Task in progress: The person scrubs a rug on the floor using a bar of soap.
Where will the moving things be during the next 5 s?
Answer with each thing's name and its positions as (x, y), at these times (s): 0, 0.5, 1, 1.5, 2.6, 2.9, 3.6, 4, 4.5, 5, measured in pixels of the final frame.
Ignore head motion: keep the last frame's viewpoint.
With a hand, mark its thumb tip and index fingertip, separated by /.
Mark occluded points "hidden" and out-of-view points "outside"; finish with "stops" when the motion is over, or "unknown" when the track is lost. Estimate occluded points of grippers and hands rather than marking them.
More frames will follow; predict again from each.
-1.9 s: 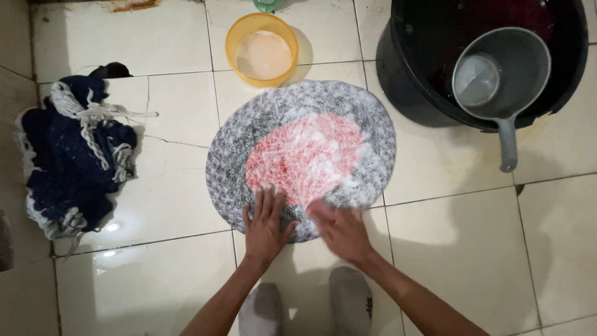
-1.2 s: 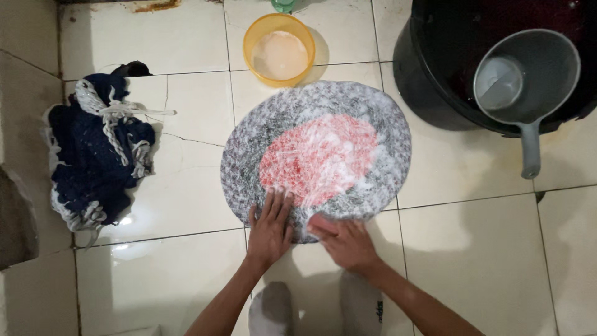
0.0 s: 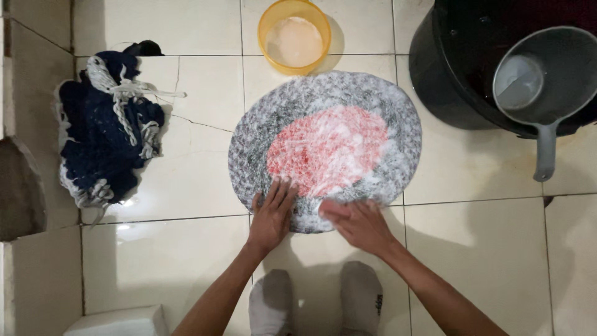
pink soap bar: (334, 210) (325, 220) (323, 211) (318, 202) (321, 184) (324, 157) (314, 157) (327, 136) (333, 147) (337, 173)
oval grey rug with pink center: (326, 151) (326, 151) (326, 151) (326, 151) (326, 151) (326, 151) (326, 151) (326, 151) (322, 156) (325, 173)
left hand: (288, 209)/(294, 186) (289, 209)/(295, 187) (292, 209)/(292, 185) (292, 210)/(293, 186) (294, 210)/(294, 186) (295, 211)/(294, 187) (295, 213)/(300, 192) (296, 214)/(299, 191) (301, 204)/(298, 192) (304, 216)/(300, 211)
right hand: (333, 223)/(320, 213) (325, 233)/(319, 225) (323, 230)/(310, 216) (317, 221)/(303, 206) (318, 206)/(306, 187) (322, 177)/(312, 159) (309, 176)/(299, 159) (324, 156)/(316, 138) (329, 167)/(318, 147) (333, 194)/(323, 172)

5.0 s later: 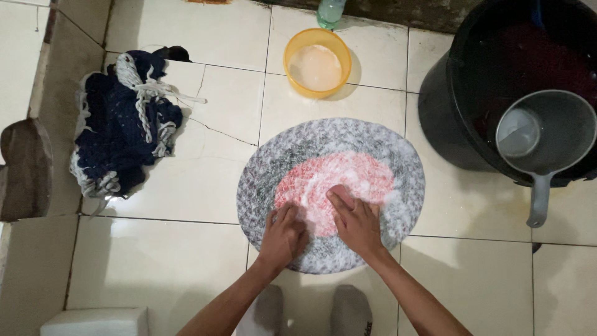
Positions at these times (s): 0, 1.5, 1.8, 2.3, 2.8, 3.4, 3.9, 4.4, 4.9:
pink soap bar: (341, 196) (321, 194) (328, 163) (331, 155) (330, 163) (331, 187) (341, 170) (336, 178) (325, 184)
oval grey rug with pink center: (331, 195) (333, 198) (333, 198) (333, 198) (333, 198) (333, 203) (336, 213) stops
left hand: (305, 235)/(301, 229) (295, 219)/(284, 179) (294, 220)/(284, 179) (294, 220)/(283, 181) (294, 220)/(283, 181) (292, 225)/(285, 186) (294, 230)/(288, 188) (286, 203)/(285, 187) (287, 204)/(285, 187)
right hand: (336, 216)/(329, 193) (319, 214)/(308, 195) (322, 181)/(314, 162) (329, 172)/(319, 154) (329, 179)/(318, 163) (329, 207)/(320, 186) (337, 188)/(330, 169) (334, 197)/(324, 177) (324, 200)/(311, 186)

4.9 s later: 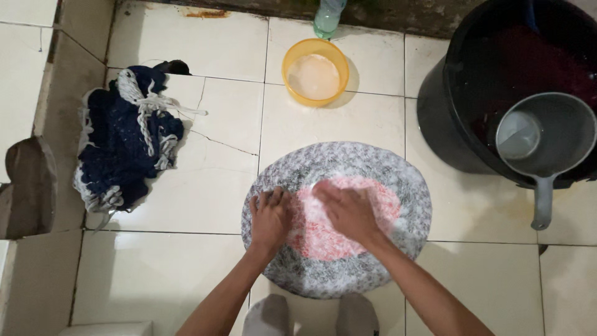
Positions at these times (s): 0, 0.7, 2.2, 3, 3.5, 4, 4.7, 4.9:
pink soap bar: (326, 190) (338, 160) (322, 173) (344, 144) (329, 155) (321, 168) (314, 148) (302, 171)
left hand: (289, 211)/(287, 194) (290, 211)/(288, 193) (290, 213)/(288, 197) (288, 215)/(287, 198) (288, 216)/(287, 199) (286, 223)/(289, 201) stops
right hand: (326, 206)/(312, 192) (334, 179)/(328, 159) (321, 190)/(309, 177) (336, 161)/(334, 141) (326, 171)/(318, 154) (319, 187)/(310, 168) (312, 166)/(303, 148) (300, 190)/(290, 174)

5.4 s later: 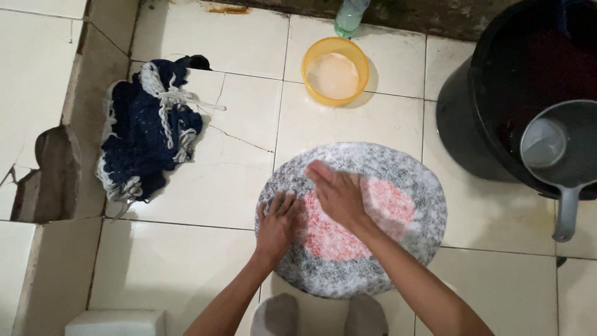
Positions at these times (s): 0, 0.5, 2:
pink soap bar: (320, 172) (333, 162) (329, 194)
right hand: (315, 189)/(304, 170) (327, 180)/(322, 163) (326, 206)/(314, 198)

